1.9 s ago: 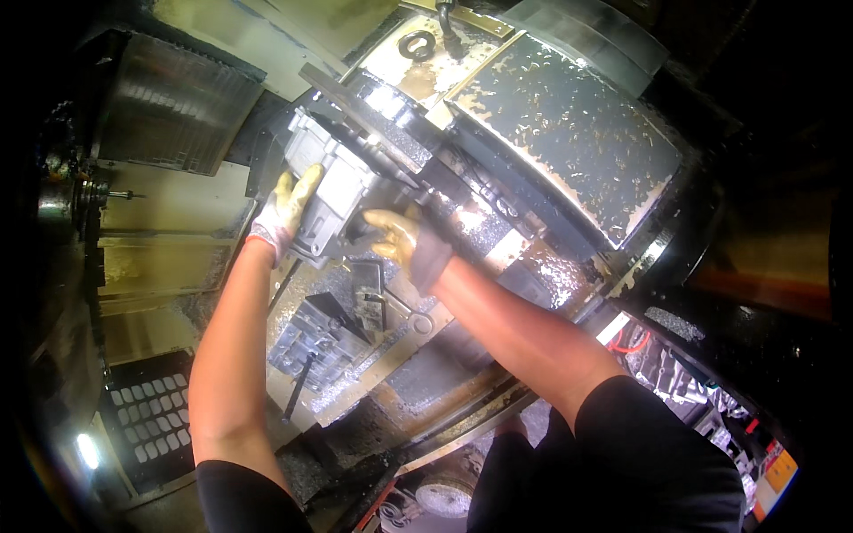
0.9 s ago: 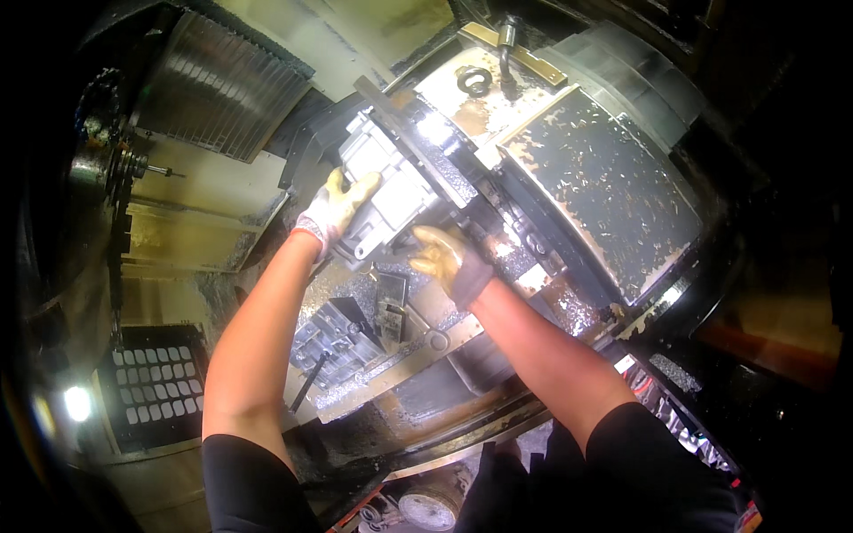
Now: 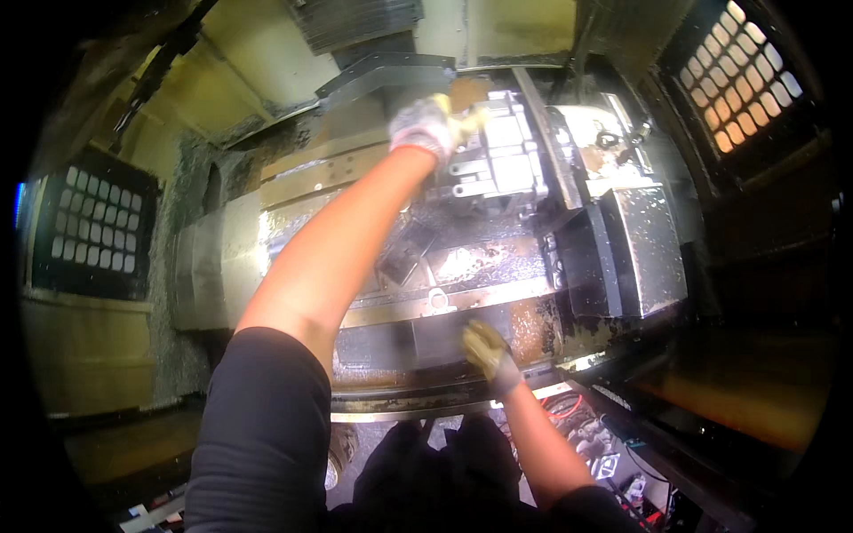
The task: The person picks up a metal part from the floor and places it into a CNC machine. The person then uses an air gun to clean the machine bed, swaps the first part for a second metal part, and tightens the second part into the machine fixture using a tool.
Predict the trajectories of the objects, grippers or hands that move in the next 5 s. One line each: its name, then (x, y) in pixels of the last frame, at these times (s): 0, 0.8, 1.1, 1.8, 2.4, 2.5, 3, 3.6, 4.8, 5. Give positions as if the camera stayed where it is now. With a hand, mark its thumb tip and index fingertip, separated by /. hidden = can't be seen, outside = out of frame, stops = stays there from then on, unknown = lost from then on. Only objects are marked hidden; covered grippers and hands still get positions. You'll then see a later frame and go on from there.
silver cast gearbox housing: (504, 149) (484, 158) stops
dark steel clamp plate: (407, 253) (396, 235) (417, 244) (381, 168) (404, 168) (407, 168) (415, 168) stops
long combination wrench: (431, 273) (431, 273) (431, 273) (431, 273) (431, 273) (431, 273) (431, 273) (431, 273) (434, 306) (443, 307)
left hand: (484, 122)/(442, 117) (414, 257)/(397, 224) (420, 253)/(404, 245) (387, 172)/(378, 163) (401, 157)/(400, 152) (406, 155)/(407, 151) (403, 215)/(383, 191) (409, 165)/(409, 165) (410, 147)/(406, 147) (406, 149)/(402, 150)
right hand: (467, 340)/(472, 323) (503, 388)/(505, 376) (498, 389)/(499, 377) (495, 391)/(495, 380) (498, 391)/(498, 383) (495, 389)/(495, 381) (502, 392)/(504, 385) (488, 367)/(486, 364) (438, 338)/(441, 342) (456, 337)/(463, 341)

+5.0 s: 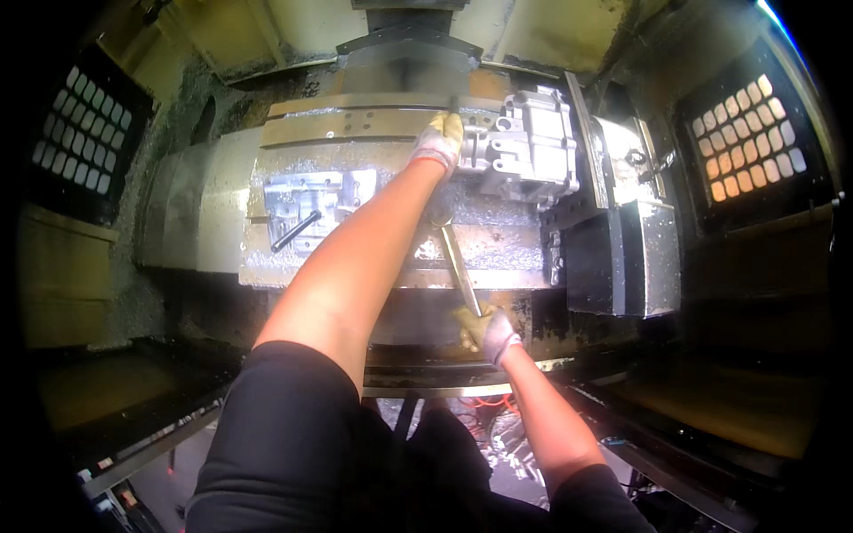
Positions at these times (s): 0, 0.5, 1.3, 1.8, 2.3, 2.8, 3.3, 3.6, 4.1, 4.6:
long combination wrench: (462, 276) (473, 159) (486, 210) (455, 182) (446, 207) (448, 320) (590, 497) (635, 455) (651, 444) (651, 444)
left hand: (454, 115)/(444, 117) (351, 349)/(355, 343) (290, 435)/(297, 438) (299, 433)/(304, 438) (288, 449)/(291, 450) (273, 396)/(275, 399) (311, 353)/(311, 353) (345, 404)/(336, 392) (361, 393)/(349, 385) (439, 113)/(420, 122)
right hand: (458, 313)/(462, 318) (528, 201)/(535, 202) (474, 256)/(474, 257) (482, 226)/(485, 229) (450, 252)/(454, 247) (445, 350)/(453, 350) (544, 494)/(534, 494) (610, 435)/(607, 434) (596, 441)/(582, 441) outside

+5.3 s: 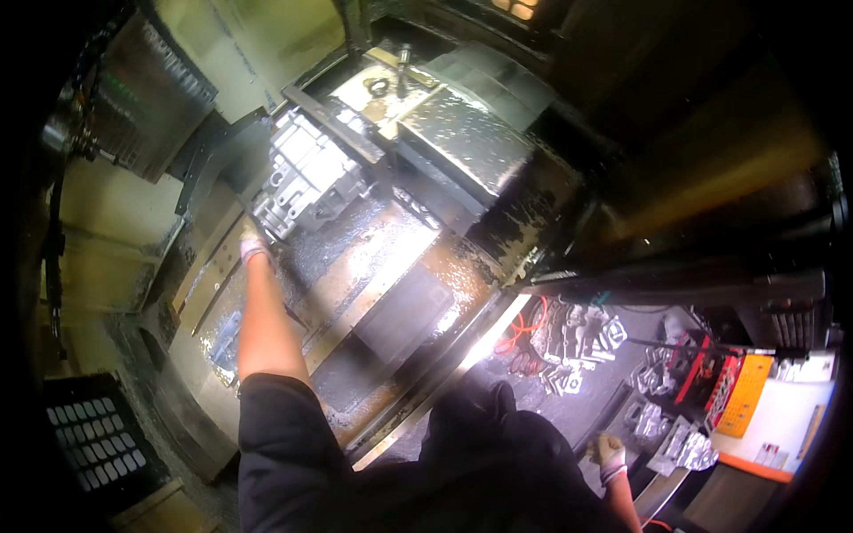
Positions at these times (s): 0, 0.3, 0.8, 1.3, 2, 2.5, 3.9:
black and orange sliding door with window: outside outside outside outside outside outside (324, 530)
black and orange sliding door with window: (706, 200) (706, 200) (706, 200) (706, 200) (700, 174) (693, 166) (684, 191)
left hand: (245, 211)/(266, 218) (261, 252)/(281, 263) (383, 440)/(391, 451) outside outside outside outside
right hand: (600, 436)/(596, 437) (644, 397)/(631, 403) (759, 292)/(744, 286) (744, 301)/(730, 285) (831, 213)/(804, 216) (822, 198)/(800, 204) (328, 156)/(338, 160)

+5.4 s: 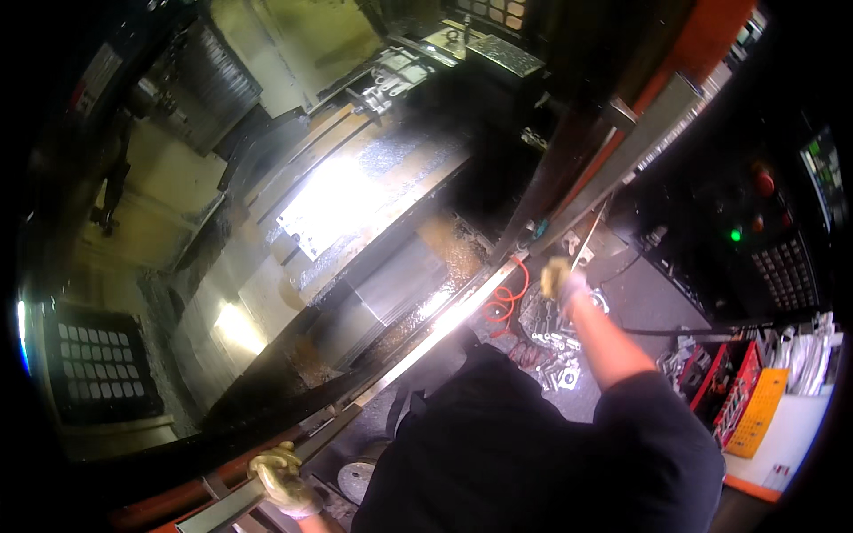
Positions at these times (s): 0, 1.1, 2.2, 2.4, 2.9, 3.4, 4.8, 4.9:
long combination wrench: (586, 240) (391, 145) (461, 279) (547, 330) (598, 203) (606, 205) stops
black and orange sliding door with window: (227, 473) (205, 432) (193, 469) (209, 459) (197, 492) (208, 471) (162, 476) (159, 475)
black and orange sliding door with window: (620, 107) (620, 107) (620, 107) (620, 107) (620, 107) (620, 107) (560, 104) (557, 112)
left hand: (260, 465)/(278, 466) (269, 475)/(289, 474) (263, 465)/(284, 463) (265, 455)/(283, 458) (258, 450)/(279, 457) (259, 458)/(283, 465) (364, 415)/(352, 425) (366, 414)/(354, 423)
right hand: (556, 260)/(552, 265) (397, 169)/(407, 170) (474, 313)/(477, 325) (544, 361)/(543, 374) (584, 215)/(575, 222) (607, 228)/(587, 238) (498, 314)/(463, 296) (482, 324)/(448, 307)

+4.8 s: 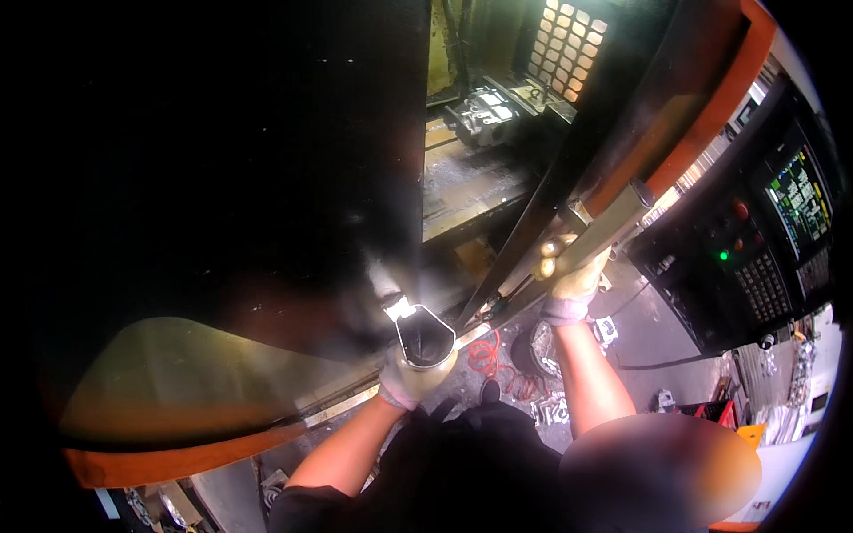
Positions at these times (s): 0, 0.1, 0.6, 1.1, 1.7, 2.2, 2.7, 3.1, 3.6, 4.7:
black and orange sliding door with window: (220, 313) (214, 308) (168, 292) (130, 367) (271, 369) stops
black and orange sliding door with window: (633, 140) (631, 144) (603, 162) (570, 140) (578, 176) stops
left hand: (449, 348)/(435, 357) (448, 349)/(435, 357) (464, 332)/(452, 332) (401, 338)/(383, 325) (351, 465)/(350, 479) (404, 424)/(387, 445) (388, 451)/(377, 467) (370, 439)/(364, 454) (369, 416)/(358, 431) (513, 430)/(494, 432)
right hand: (606, 233)/(575, 232) (596, 240)/(564, 237) (519, 267)/(481, 285) (484, 284)/(455, 295) (534, 361)/(530, 363) (550, 409)/(549, 408) (553, 394)/(550, 395) (556, 397)/(555, 401) (536, 462)/(538, 462) outside

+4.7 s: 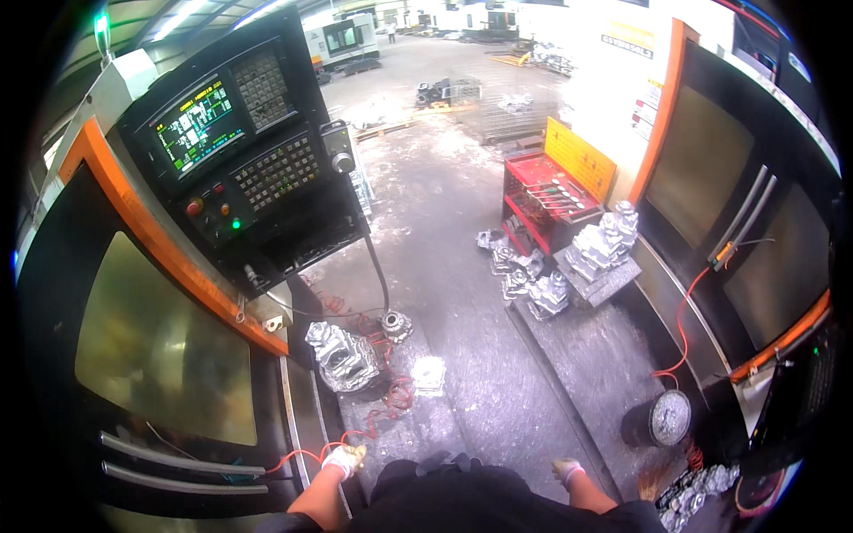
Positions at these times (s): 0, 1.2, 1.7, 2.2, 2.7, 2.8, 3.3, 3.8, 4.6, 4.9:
flat silver cast cover: (428, 376) (428, 376) (428, 376) (432, 376) (461, 358) (482, 337) (573, 315) (602, 359) (612, 354) (613, 374)
left hand: (365, 451)/(361, 465) (439, 422)/(442, 435) (499, 470)/(509, 476) (540, 505)/(553, 509) (420, 440)/(421, 446) (337, 373)/(334, 382) (320, 355)/(318, 363) (298, 325)/(292, 335) (316, 351)/(302, 359) (316, 352)/(309, 353)
right hand: (552, 462)/(552, 465) (572, 351)/(576, 359) (515, 344)/(523, 348) (439, 374)/(448, 383) (479, 356)/(483, 356) (501, 334)/(510, 331) (591, 326)/(600, 322) (613, 369)/(618, 368) (626, 364)/(628, 359) (620, 380)/(629, 380)

